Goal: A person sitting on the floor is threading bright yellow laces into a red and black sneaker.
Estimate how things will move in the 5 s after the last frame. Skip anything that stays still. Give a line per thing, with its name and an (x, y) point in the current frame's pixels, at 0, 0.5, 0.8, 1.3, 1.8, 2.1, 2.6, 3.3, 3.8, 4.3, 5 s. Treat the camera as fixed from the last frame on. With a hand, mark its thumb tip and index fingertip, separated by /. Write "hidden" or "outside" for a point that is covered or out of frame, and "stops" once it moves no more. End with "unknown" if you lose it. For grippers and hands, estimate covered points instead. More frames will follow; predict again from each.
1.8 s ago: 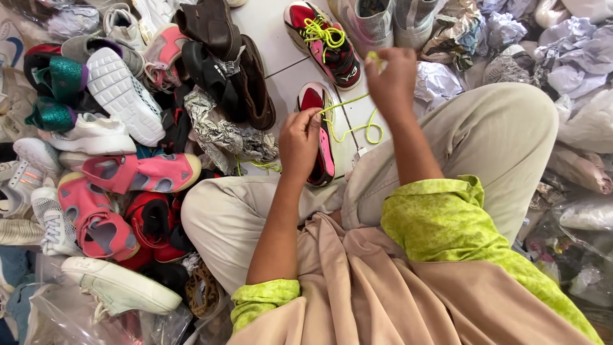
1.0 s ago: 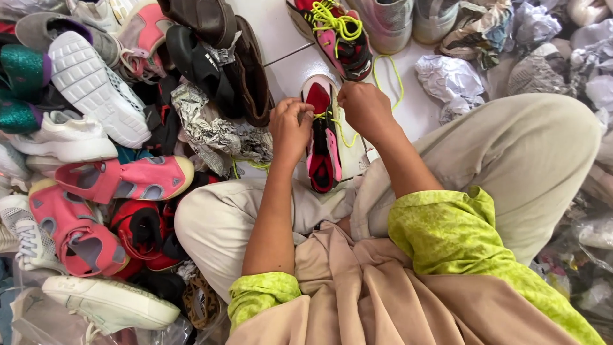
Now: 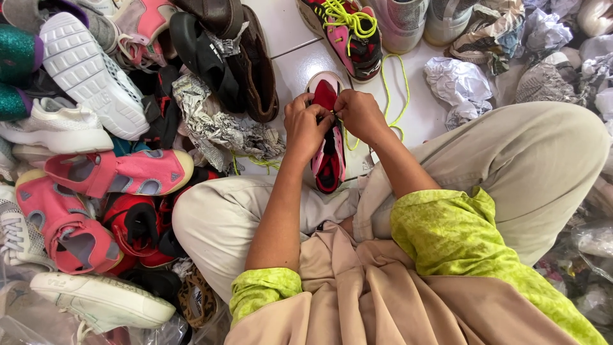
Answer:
bright yellow shoelace: (343, 125) (323, 114) (314, 106) (321, 115) (317, 116) (317, 116) (321, 117) stops
left hand: (330, 118)/(328, 118) (298, 112)/(295, 114) (306, 108)/(306, 108) (314, 122)/(312, 125) (300, 121)/(306, 120) stops
right hand: (340, 113)/(337, 111) (342, 100)/(335, 97) (316, 108)/(309, 105) (319, 101)/(315, 99) (320, 105)/(314, 101) (318, 107)/(315, 102) (322, 98)/(318, 92) (321, 92)/(320, 87) (316, 102)/(312, 96) (319, 94)/(317, 88) (321, 95)/(322, 88)

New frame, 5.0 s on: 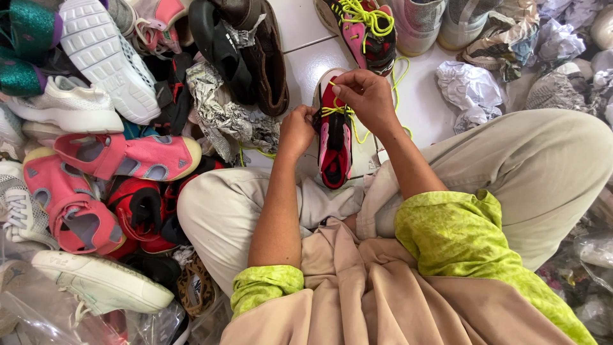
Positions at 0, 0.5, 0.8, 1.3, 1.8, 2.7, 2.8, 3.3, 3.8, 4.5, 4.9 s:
bright yellow shoelace: (335, 111) (335, 111) (329, 111) (324, 114) (322, 113) (325, 116) (325, 116) (324, 112) (334, 107) (327, 110) (325, 108)
left hand: (307, 115)/(315, 113) (307, 115)/(315, 113) (306, 115)/(316, 113) (307, 116)/(316, 114) (318, 117)/(319, 114) (202, 101)/(201, 100) (180, 109)/(180, 108) (123, 148)/(114, 154) (320, 115)/(316, 107) (181, 139)/(183, 141) (301, 121)/(301, 108)
right hand: (334, 89)/(335, 82) (328, 93)/(328, 87) (328, 102)/(326, 95) (330, 110)/(330, 114) (325, 113)/(325, 113) (356, 104)/(344, 100) (363, 109)/(351, 101) (369, 94)/(364, 89) (367, 102)/(364, 100) (374, 101)/(371, 103) (379, 95)/(379, 96)

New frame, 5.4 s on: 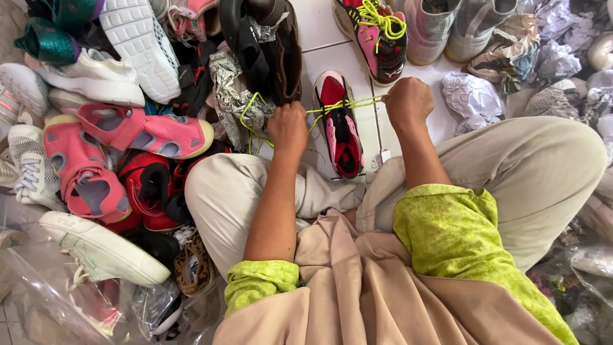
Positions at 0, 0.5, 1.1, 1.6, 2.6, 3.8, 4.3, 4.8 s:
bright yellow shoelace: (335, 105) (334, 104) (330, 104) (331, 106) (326, 108) (320, 111) (326, 105) (319, 106)
left hand: (304, 113)/(299, 116) (256, 119)/(251, 117) (258, 91)/(258, 87) (310, 114)/(305, 115) (309, 112)/(311, 115) (306, 116)/(305, 123) (311, 111)/(312, 121) (317, 100)/(318, 92)
right hand: (390, 100)/(394, 96) (364, 101)/(363, 96) (353, 97)/(352, 97) (344, 115)/(351, 108) (335, 104)/(336, 100) (330, 105)/(328, 108) (344, 98)/(339, 102) (333, 100)/(331, 102)

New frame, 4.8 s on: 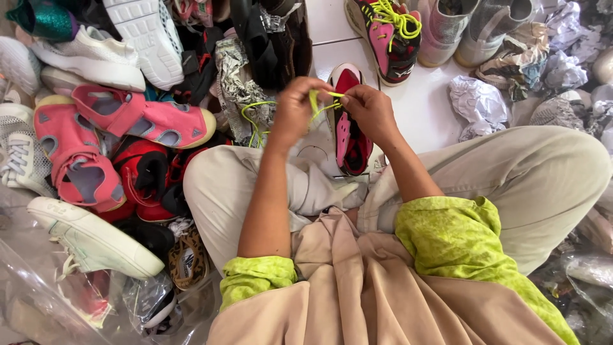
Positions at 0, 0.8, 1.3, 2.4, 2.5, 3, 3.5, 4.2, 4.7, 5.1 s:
left hand: (331, 97)/(334, 89) (320, 89)/(319, 93) (277, 112)/(274, 118) (278, 89)/(265, 74) (332, 95)/(321, 61) (342, 98)/(339, 75) (341, 101)/(339, 97) (329, 110)/(326, 113) (333, 110)/(331, 110) (335, 109)/(334, 110)
right hand: (345, 98)/(343, 100) (336, 106)/(336, 89) (345, 93)/(340, 96) (361, 79)/(360, 82) (350, 88)/(351, 88) (346, 91)/(345, 90) (342, 96)/(340, 98) (350, 109)/(344, 102) (346, 110)/(342, 102) (345, 109)/(341, 102)

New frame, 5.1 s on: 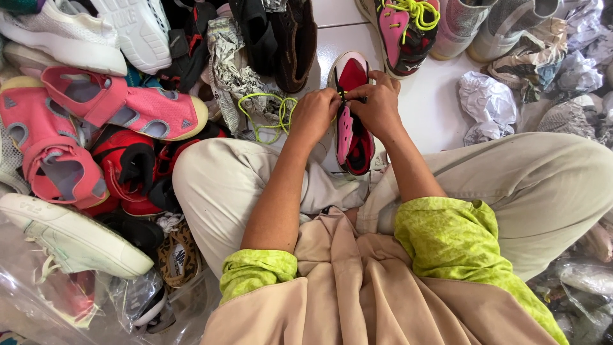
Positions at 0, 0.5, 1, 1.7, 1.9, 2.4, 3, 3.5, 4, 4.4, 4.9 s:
bright yellow shoelace: (341, 97) (348, 95) (290, 112) (365, 91) (366, 92) (366, 92) (364, 95) (364, 95) (364, 94) (364, 95) (353, 98)
left hand: (340, 103)/(338, 103) (346, 100)/(339, 99) (364, 90)/(365, 84) (369, 92)/(371, 78) (368, 91)/(372, 74) (364, 92)/(363, 78) (366, 98)/(367, 83) (366, 99)/(369, 85) (367, 100)/(370, 86) (367, 98)/(369, 86) (319, 95)/(326, 84)
right hand: (349, 103)/(346, 94) (356, 99)/(357, 96) (366, 94)/(364, 90) (380, 98)/(375, 95) (376, 106)/(370, 99) (371, 106)/(368, 107) (374, 102)/(371, 101) (374, 103)/(369, 103) (373, 99)/(367, 102) (368, 107)/(366, 105) (443, 71)/(461, 73)

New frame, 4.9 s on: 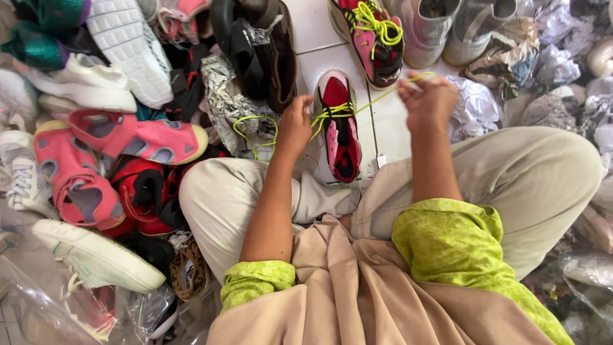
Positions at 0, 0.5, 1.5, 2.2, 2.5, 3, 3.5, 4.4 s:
left hand: (307, 110)/(312, 100) (322, 124)/(319, 130) (313, 139)/(300, 130) (294, 136)/(290, 137) (295, 119)/(300, 111) (294, 121)/(300, 110) (302, 112)/(302, 98) (302, 126)/(305, 130)
right hand: (419, 77)/(436, 77) (499, 69)/(500, 68) (432, 87)/(428, 87) (450, 78)/(442, 78) (461, 82)/(450, 79) (456, 86)/(462, 80) (360, 116)/(360, 112) (434, 86)/(444, 87)

